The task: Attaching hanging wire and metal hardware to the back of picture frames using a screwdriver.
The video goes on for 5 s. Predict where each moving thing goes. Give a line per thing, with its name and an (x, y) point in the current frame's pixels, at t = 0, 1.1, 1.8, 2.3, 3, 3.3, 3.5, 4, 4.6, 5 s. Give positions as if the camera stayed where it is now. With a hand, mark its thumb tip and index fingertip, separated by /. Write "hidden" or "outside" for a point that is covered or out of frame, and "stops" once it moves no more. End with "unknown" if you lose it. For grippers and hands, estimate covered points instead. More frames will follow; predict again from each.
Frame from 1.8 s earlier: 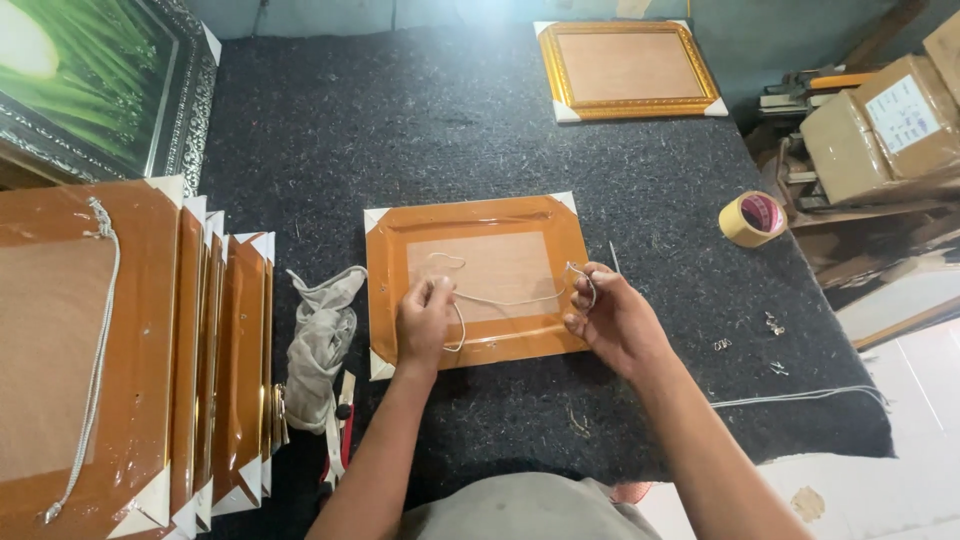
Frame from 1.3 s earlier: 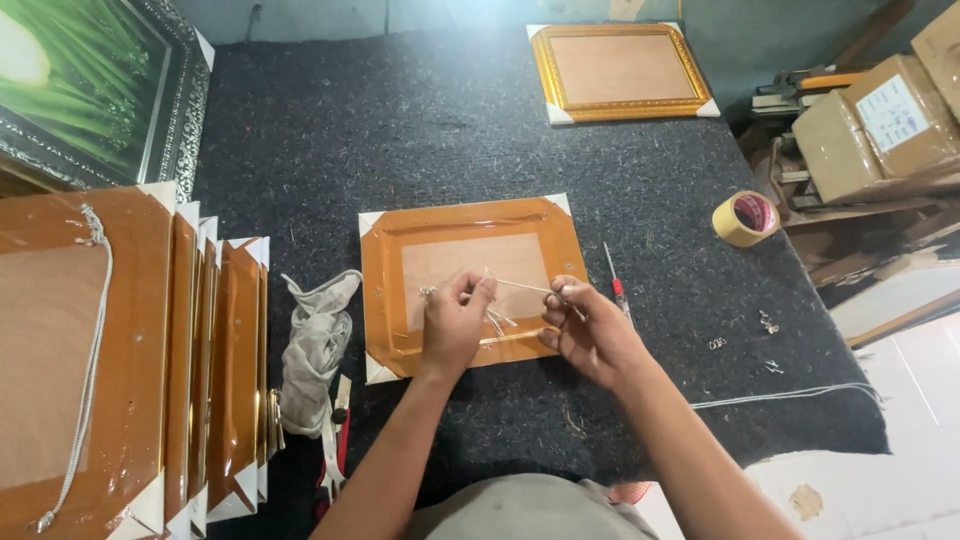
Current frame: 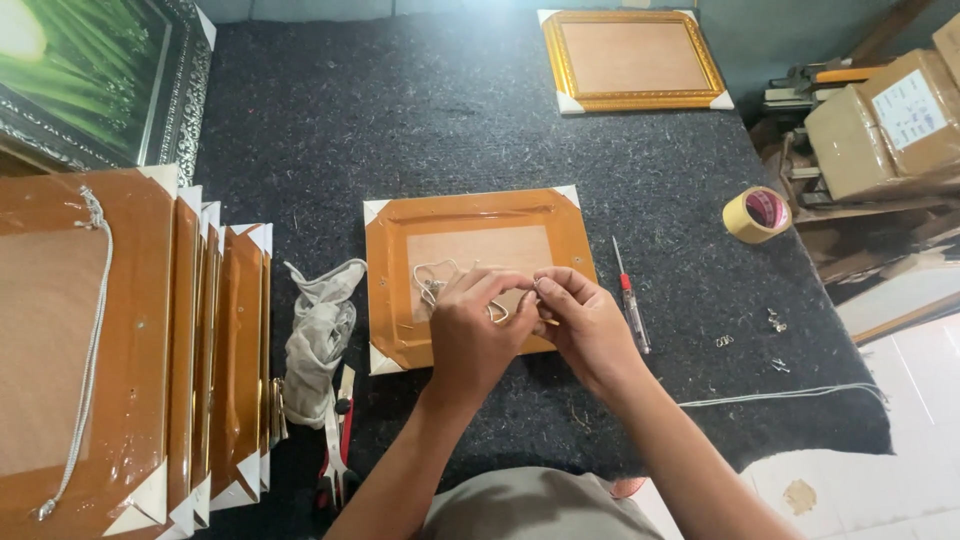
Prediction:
white hanging cord: (453, 279) (451, 277) (438, 271) (429, 272) (437, 288) (444, 289) stops
small metal hanger: (535, 285) (527, 285) (534, 288) (534, 281) (548, 297) (546, 301) (535, 300) (528, 307) (531, 310) (522, 307)
left hand: (528, 294)/(531, 285) (516, 291)/(522, 291) (521, 295)/(526, 294) (524, 288)/(530, 283) (539, 290)/(549, 287) (536, 297)/(544, 299) (525, 303)/(528, 305) (515, 305)/(520, 306) (520, 311)/(524, 308) (515, 313)/(518, 312)
right hand: (539, 282)/(531, 278) (529, 284)/(521, 285) (538, 297)/(524, 293) (543, 299)/(527, 301) (561, 303)/(554, 310) (562, 306)/(559, 319) (546, 302)/(545, 318) (518, 314)/(521, 297) (528, 314)/(526, 300) (538, 314)/(538, 296)

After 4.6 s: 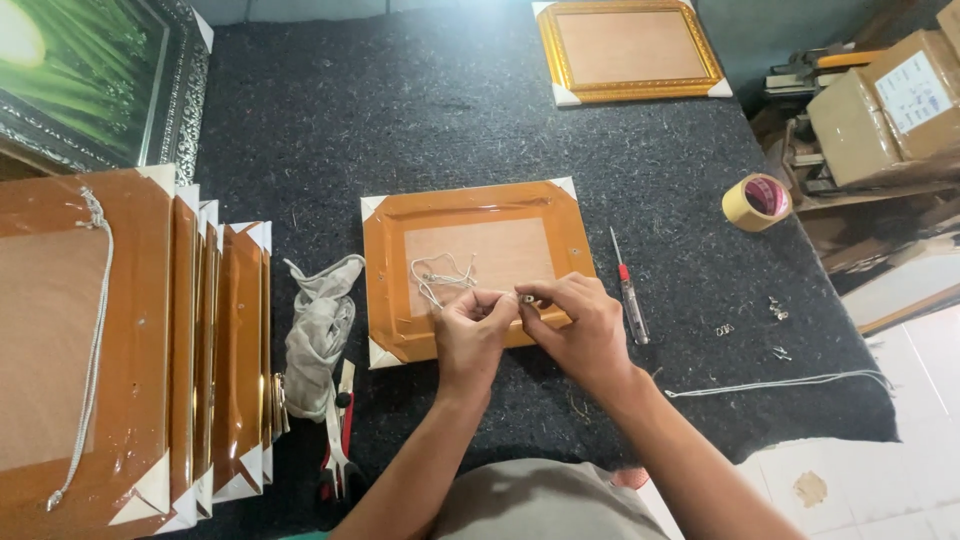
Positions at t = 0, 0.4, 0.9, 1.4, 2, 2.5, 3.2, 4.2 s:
small metal hanger: (526, 300) (517, 297) (572, 315) (678, 322) (696, 320) (767, 322) (814, 306) hidden
left hand: (516, 301)/(520, 298) (510, 303)/(513, 303) (568, 316)/(566, 315) (669, 315)/(668, 325) (691, 316)/(691, 325) (759, 322)/(757, 327) (727, 318)/(725, 316) (603, 320)/(611, 318)
right hand: (523, 304)/(521, 290) (534, 304)/(533, 286) (623, 318)/(627, 301) (781, 338)/(783, 329) (764, 331)/(774, 317) (784, 331)/(769, 323) (824, 310)/(816, 303) (748, 290)/(741, 279)

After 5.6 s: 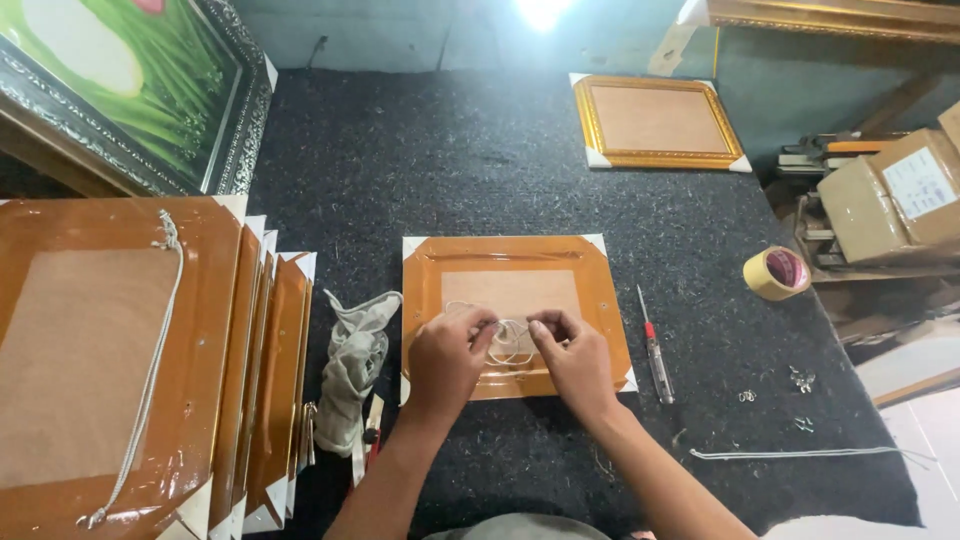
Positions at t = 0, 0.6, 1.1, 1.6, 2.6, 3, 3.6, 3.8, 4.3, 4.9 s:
white hanging cord: (507, 342) (523, 322) (541, 297) (527, 314) (524, 312) (532, 311) (545, 305) (548, 305) (556, 307) (560, 311)
small metal hanger: hidden (550, 311) (627, 297) (673, 299) (530, 340) (541, 338) (547, 336) (547, 337) hidden hidden
left hand: (495, 330)/(498, 328) (538, 312)/(547, 309) (453, 299)/(458, 290) (352, 296)/(348, 290) (531, 350)/(530, 337) (538, 345)/(542, 336) (536, 341)/(544, 333) (537, 342)/(548, 335) (539, 342)/(546, 334) (532, 338)/(541, 335)
right hand: (528, 328)/(528, 319) (556, 322)/(560, 307) (634, 296)/(632, 289) (672, 303)/(673, 296) (531, 347)/(527, 340) (539, 338)/(536, 348) (541, 338)/(540, 346) (546, 337)/(545, 346) (546, 334)/(547, 342) (541, 330)/(536, 342)

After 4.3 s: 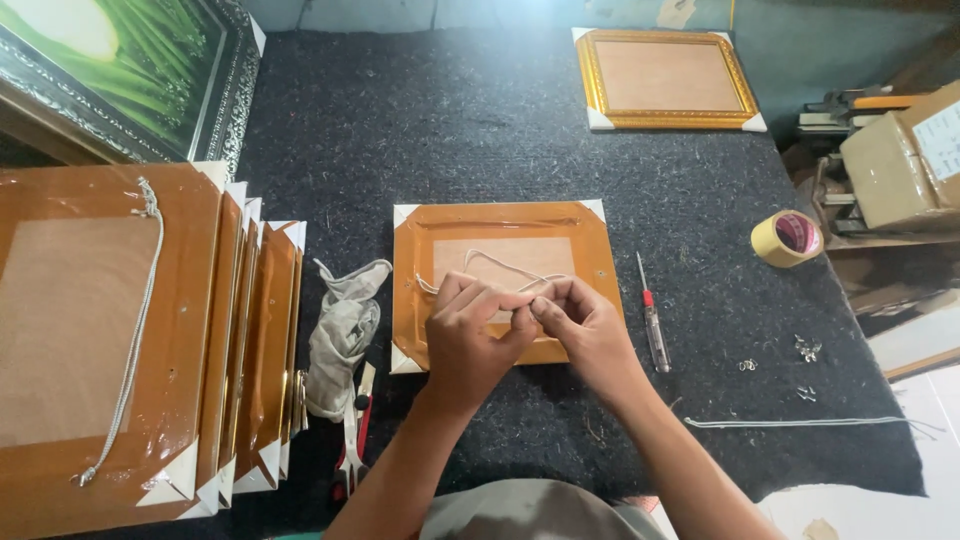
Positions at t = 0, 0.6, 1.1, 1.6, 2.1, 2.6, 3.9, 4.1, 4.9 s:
small metal hanger: hidden hidden (501, 331) (516, 318) (532, 304) (540, 289) (545, 299) stops
left hand: (521, 310)/(528, 302) (514, 306)/(522, 303) (481, 317)/(479, 320) (498, 334)/(498, 332) (527, 312)/(527, 294) (534, 297)/(531, 283) (526, 298)/(531, 312) (525, 301)/(525, 309) (523, 303)/(525, 301)
right hand: (529, 302)/(531, 310) (525, 298)/(521, 310) (536, 309)/(531, 300) (521, 333)/(518, 322) (536, 308)/(536, 298) (548, 292)/(537, 300) (553, 298)/(541, 310) (556, 300)/(540, 307) (547, 303)/(534, 303)

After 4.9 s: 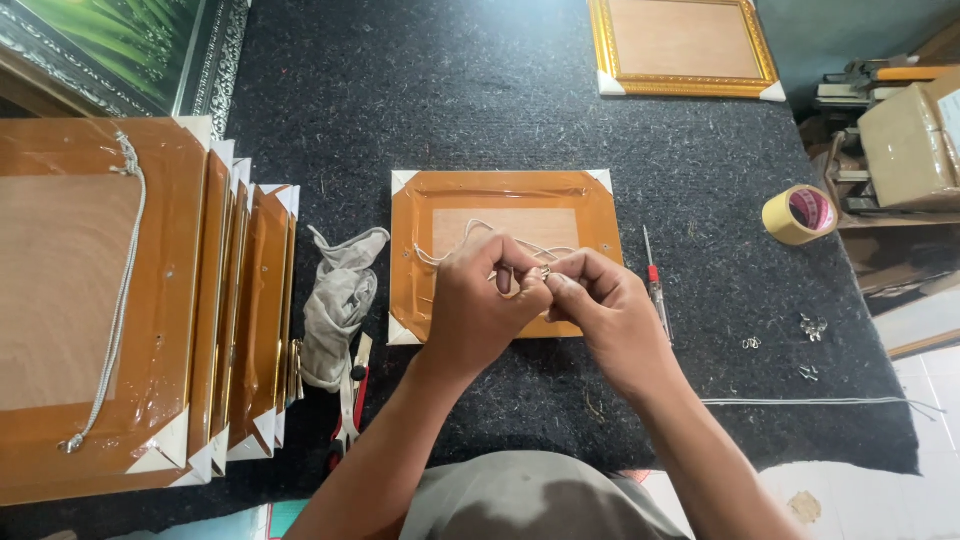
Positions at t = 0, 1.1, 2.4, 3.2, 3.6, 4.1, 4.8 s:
left hand: (530, 278)/(531, 275) (533, 276)/(535, 281) (544, 267)/(545, 281) (525, 266)/(529, 289) (529, 272)/(529, 291) (528, 279)/(523, 293) (527, 282)/(524, 298)
right hand: (554, 279)/(540, 278) (556, 279)/(543, 281) (565, 288)/(557, 282) (540, 293)/(544, 259) (527, 288)/(536, 264) (537, 287)/(544, 265) (525, 292)/(540, 269)

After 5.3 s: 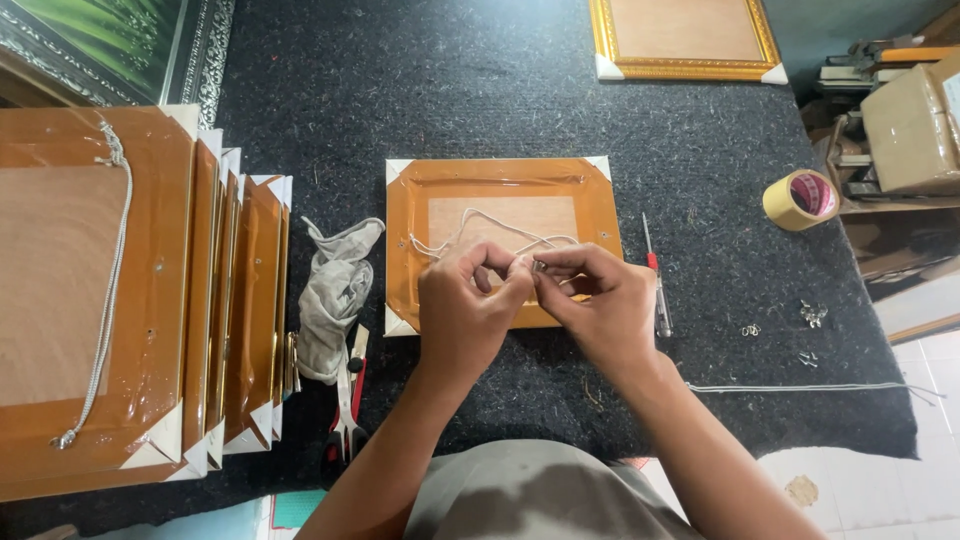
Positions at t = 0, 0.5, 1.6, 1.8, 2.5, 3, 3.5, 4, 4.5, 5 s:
small metal hanger: (538, 267) (545, 284) (607, 303) (665, 307) (726, 338) (761, 336) (833, 313) (824, 312) stops
left hand: (524, 267)/(520, 281) (539, 282)/(533, 300) (634, 295)/(633, 313) (704, 296)/(698, 314) (776, 328)/(767, 341) (818, 338)/(811, 336) (789, 317)/(775, 299) (747, 308)/(742, 318) (611, 285)/(635, 319) (437, 321)/(474, 334)
right hand: (530, 274)/(542, 255) (547, 293)/(553, 273) (787, 308)/(783, 302) (860, 329)/(861, 319) (792, 335)/(790, 318) (826, 343)/(811, 328) (874, 319)/(879, 311) (900, 317)/(893, 305) (756, 270)/(743, 265) (548, 272)/(541, 264)

